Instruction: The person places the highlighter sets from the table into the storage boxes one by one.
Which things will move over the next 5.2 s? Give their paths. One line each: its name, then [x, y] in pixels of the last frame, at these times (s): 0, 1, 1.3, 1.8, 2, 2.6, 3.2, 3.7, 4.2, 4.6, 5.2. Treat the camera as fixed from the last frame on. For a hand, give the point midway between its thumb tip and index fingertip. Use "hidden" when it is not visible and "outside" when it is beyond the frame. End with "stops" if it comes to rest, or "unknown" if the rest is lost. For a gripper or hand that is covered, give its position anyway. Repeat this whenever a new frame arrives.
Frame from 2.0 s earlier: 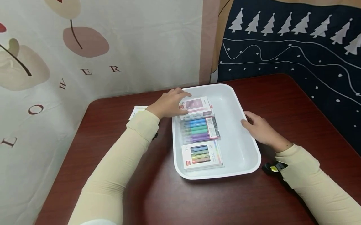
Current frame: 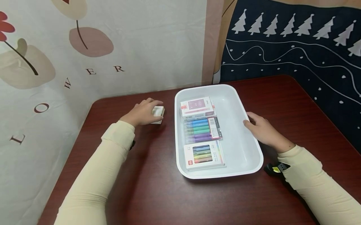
white highlighter box with yellow-green label: [149, 115] [150, 115] [150, 114] [150, 115] [150, 115] [149, 115] [148, 118] [150, 117] [152, 116] [154, 115] [161, 113]
left hand: [157, 110] [152, 114] [152, 114] [151, 114] [151, 113] [151, 115] [151, 117] [153, 115] [155, 116] [156, 114] [165, 113]

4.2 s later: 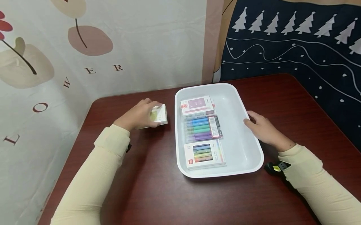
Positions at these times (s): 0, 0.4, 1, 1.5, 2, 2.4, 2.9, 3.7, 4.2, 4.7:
white highlighter box with yellow-green label: [152, 116] [155, 114] [162, 113] [171, 112] [179, 113] [186, 114] [192, 117] [199, 120] [200, 123] [201, 126]
left hand: [155, 115] [156, 113] [165, 112] [175, 112] [183, 114] [189, 115] [196, 117] [203, 120] [204, 124] [205, 125]

